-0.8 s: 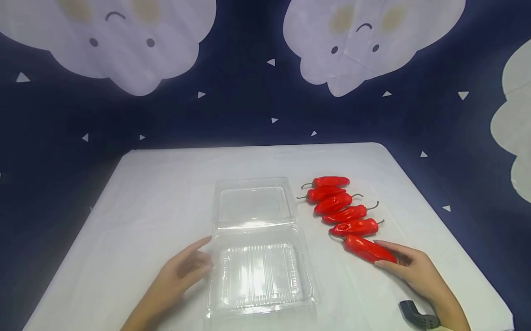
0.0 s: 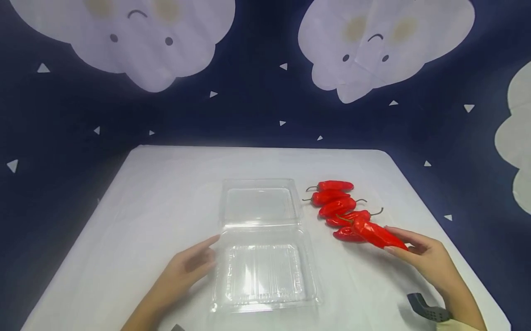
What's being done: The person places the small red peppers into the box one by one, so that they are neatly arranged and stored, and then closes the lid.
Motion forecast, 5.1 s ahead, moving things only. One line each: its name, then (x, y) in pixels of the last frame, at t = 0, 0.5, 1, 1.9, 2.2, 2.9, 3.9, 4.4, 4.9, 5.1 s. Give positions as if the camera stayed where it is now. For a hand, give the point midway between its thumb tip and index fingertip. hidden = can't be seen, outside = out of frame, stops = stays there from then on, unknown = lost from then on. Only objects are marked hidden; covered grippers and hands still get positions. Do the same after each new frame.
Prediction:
red chili pepper: (377, 234) (304, 226) (271, 246) stops
red chili pepper: (353, 234) (353, 234) (353, 234) (353, 234) (353, 234) (353, 234) (354, 230) (354, 232) (351, 213) (333, 211)
right hand: (388, 237) (314, 229) (279, 247) (279, 249) (303, 234) (381, 222) (371, 229) (373, 231) (371, 214) (356, 212)

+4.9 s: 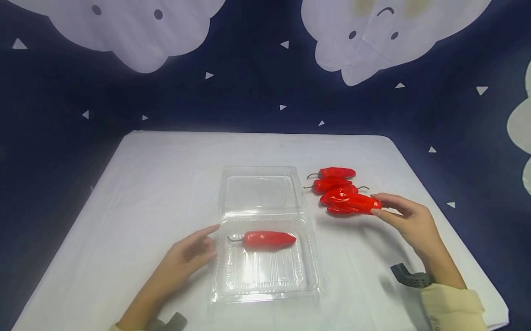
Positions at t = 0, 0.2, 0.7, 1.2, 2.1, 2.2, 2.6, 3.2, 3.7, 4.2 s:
red chili pepper: (354, 204) (336, 202) (274, 225) (261, 253) stops
right hand: (374, 204) (359, 203) (300, 222) (279, 251) (291, 237) (305, 226) (356, 203) (373, 199) (361, 202) (358, 204)

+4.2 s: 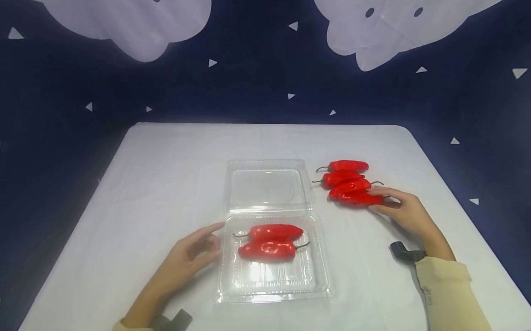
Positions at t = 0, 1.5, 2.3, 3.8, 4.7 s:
red chili pepper: (361, 200) (312, 204) (264, 270) (272, 275) (272, 275)
right hand: (371, 200) (331, 208) (278, 269) (366, 190) (356, 193)

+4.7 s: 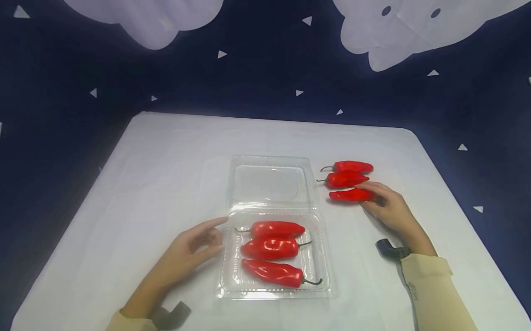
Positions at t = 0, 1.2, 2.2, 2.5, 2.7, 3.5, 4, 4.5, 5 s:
red chili pepper: (352, 195) (330, 196) (271, 234) stops
right hand: (361, 195) (341, 196) (285, 235) (284, 232) (285, 231) (292, 235) (355, 188) (370, 179) (362, 183)

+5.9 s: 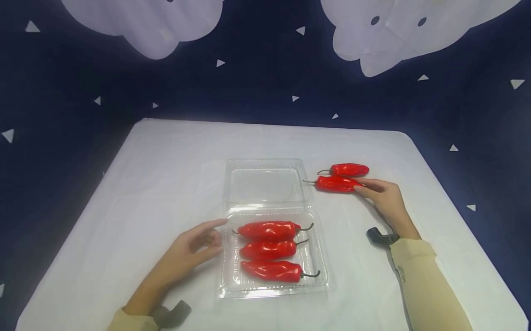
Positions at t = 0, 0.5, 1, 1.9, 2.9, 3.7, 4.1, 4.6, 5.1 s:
red chili pepper: (338, 185) (345, 187) (359, 187) (269, 251) (267, 255) stops
right hand: (358, 183) (370, 185) (390, 184) (297, 243) (307, 236) (366, 170) (360, 171) (357, 172) (364, 172)

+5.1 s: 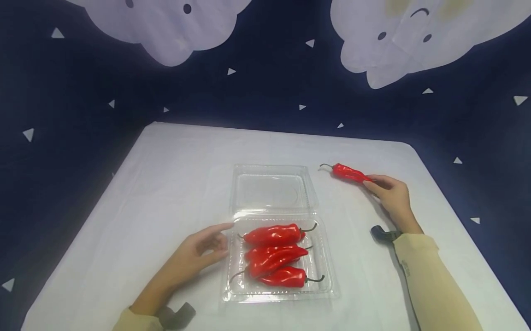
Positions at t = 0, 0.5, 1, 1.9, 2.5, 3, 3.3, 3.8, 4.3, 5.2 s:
red chili pepper: (351, 174) (344, 184) (307, 251) (287, 274) stops
clear plastic clamshell box: (275, 231) (275, 231) (275, 231) (275, 231) (275, 231) (275, 231) (275, 231) (275, 231) (276, 222) (281, 248)
left hand: (231, 240) (231, 240) (231, 239) (231, 239) (231, 239) (230, 238) (226, 231) (234, 210) (234, 210) (231, 217)
right hand: (368, 180) (367, 189) (333, 249) (307, 276) (302, 278) (326, 242) (330, 212) (320, 212) (321, 211) (325, 220)

